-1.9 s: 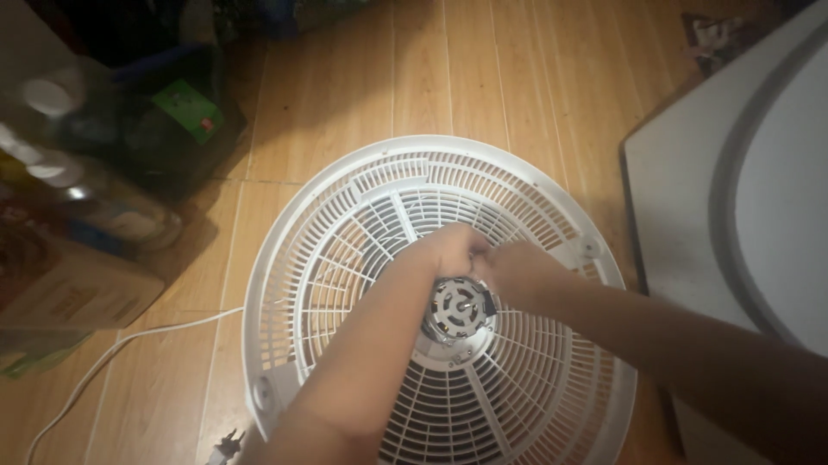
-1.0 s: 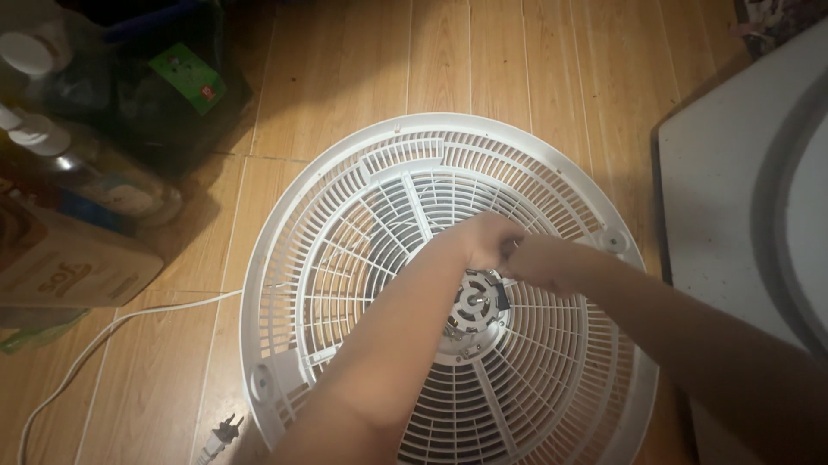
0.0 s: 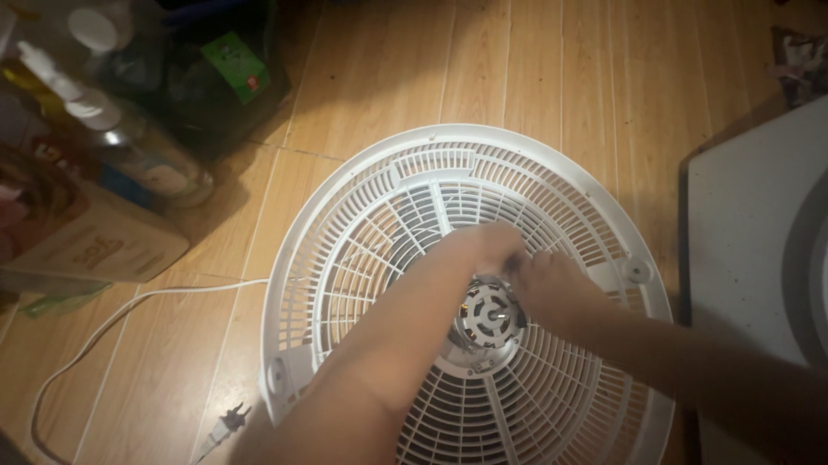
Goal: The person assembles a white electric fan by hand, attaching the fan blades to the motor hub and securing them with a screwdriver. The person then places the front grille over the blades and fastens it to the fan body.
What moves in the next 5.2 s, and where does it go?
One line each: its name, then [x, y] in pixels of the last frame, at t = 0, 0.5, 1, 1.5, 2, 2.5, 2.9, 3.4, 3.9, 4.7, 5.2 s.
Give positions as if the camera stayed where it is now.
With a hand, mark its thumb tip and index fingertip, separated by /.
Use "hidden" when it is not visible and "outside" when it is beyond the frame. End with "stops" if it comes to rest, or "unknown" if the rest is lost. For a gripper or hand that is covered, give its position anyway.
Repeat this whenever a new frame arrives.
small black screwdriver: [512, 264] [531, 273] [523, 264] [523, 262] [525, 262] [522, 263] [533, 270] [519, 258] [532, 266] [543, 276] [583, 309]
left hand: [503, 275]/[520, 274] [508, 275]/[519, 273] [495, 268]/[530, 267] [512, 277]/[522, 270] [506, 264]/[535, 258] [514, 278]/[524, 274] [512, 276]/[529, 271] [509, 277]/[534, 271] [520, 275]/[533, 268] [510, 284]/[533, 274] [525, 260]/[523, 266]
right hand: [537, 293]/[531, 276] [537, 268]/[536, 281] [533, 275]/[543, 279] [535, 275]/[542, 272] [553, 281]/[545, 273] [547, 279]/[535, 266] [559, 276]/[558, 275] [548, 275]/[525, 252] [535, 269]/[548, 284] [551, 282]/[560, 286] [604, 291]/[572, 314]

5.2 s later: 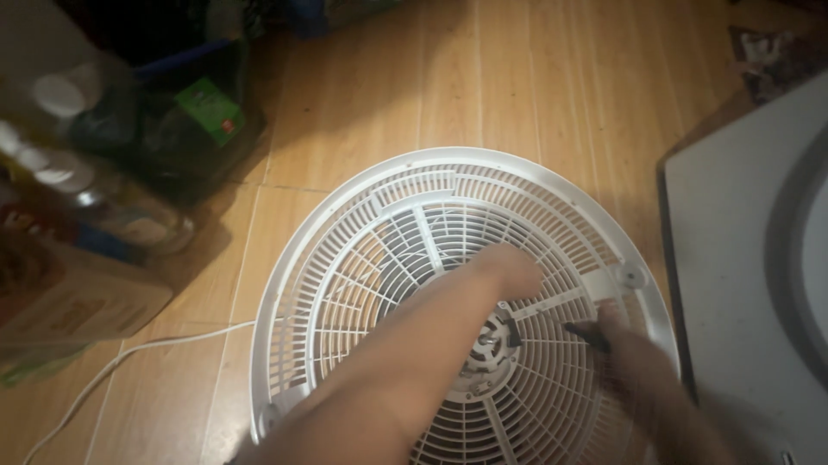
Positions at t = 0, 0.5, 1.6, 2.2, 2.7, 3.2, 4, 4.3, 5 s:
small black screwdriver: [585, 333] [571, 361] [522, 283] [516, 271] [500, 268] [506, 265] [505, 265] [523, 269] [518, 272]
left hand: [524, 284]/[522, 289] [494, 290]/[492, 285] [517, 283]/[524, 275] [508, 266]/[527, 257] [499, 274]/[517, 258] [505, 285]/[518, 240] [510, 286]/[526, 260] [521, 304]/[531, 259] [510, 303]/[530, 266]
right hand: [606, 315]/[574, 337] [593, 347]/[581, 368] [534, 261]/[537, 287] [529, 269]/[534, 286] [513, 271]/[520, 282] [512, 284]/[505, 275] [522, 291]/[512, 272] [534, 310]/[538, 294] [534, 305]/[518, 294]

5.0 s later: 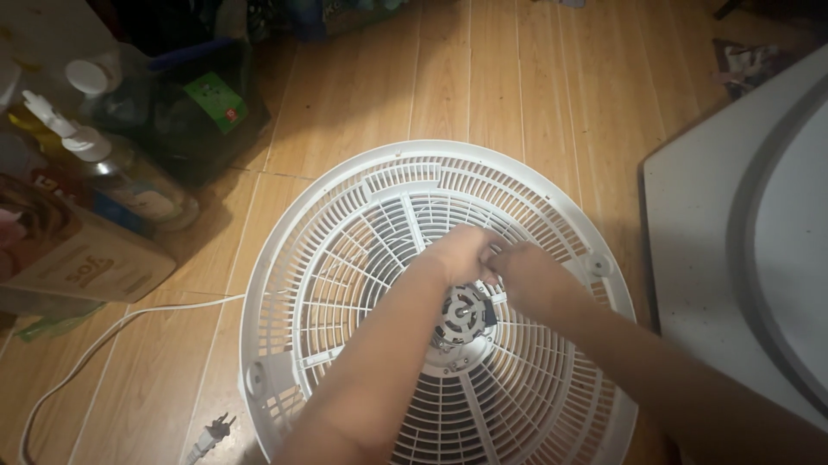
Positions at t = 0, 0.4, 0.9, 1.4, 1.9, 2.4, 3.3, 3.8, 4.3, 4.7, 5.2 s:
small black screwdriver: [493, 253] [497, 250] [513, 264] [490, 267] [493, 257] [483, 232] hidden hidden hidden hidden hidden
left hand: [485, 283]/[505, 247] [492, 285]/[503, 248] [494, 292]/[493, 277] [484, 280]/[483, 267] [485, 283]/[480, 256] [496, 259]/[480, 246] unknown
right hand: [508, 283]/[493, 274] [488, 273]/[509, 266] [496, 270]/[516, 282] [499, 274]/[489, 259] [489, 273]/[493, 248] [477, 283]/[479, 276] unknown

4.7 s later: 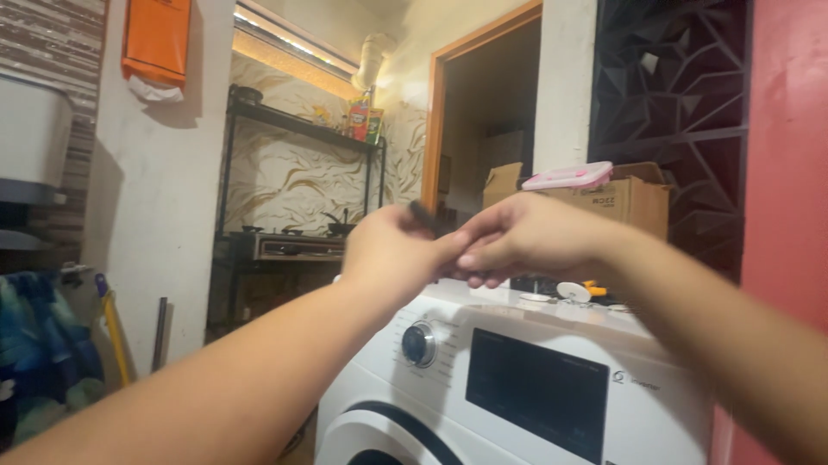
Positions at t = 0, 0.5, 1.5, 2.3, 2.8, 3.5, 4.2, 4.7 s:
left hand: [464, 239]/[423, 241] [508, 235]/[463, 241] outside unknown
right hand: [470, 262]/[452, 253] [544, 253]/[547, 247] outside outside outside outside outside outside

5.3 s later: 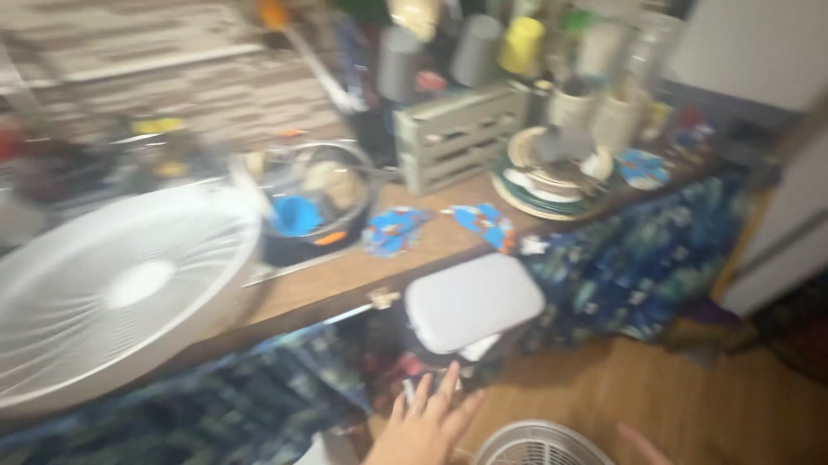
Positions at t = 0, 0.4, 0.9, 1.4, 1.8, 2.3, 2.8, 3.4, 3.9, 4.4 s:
left hand: [465, 457]/[477, 393] outside outside outside outside outside outside outside outside unknown
right hand: [626, 445]/[611, 401] [569, 457]/[553, 408] outside/[432, 416] [167, 450]/[156, 403] [73, 397]/[55, 368] outside outside outside outside [237, 462]/[253, 419]

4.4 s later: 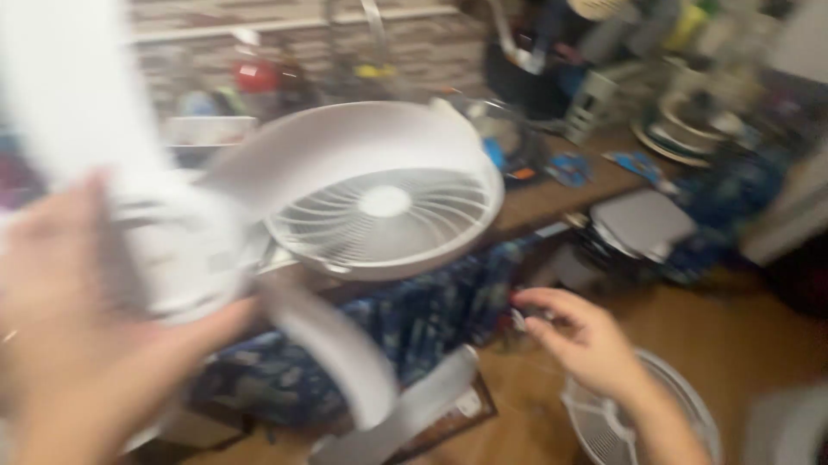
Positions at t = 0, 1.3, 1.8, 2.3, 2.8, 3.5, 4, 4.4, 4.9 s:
right hand: [534, 333]/[525, 309] outside outside outside outside outside outside outside outside

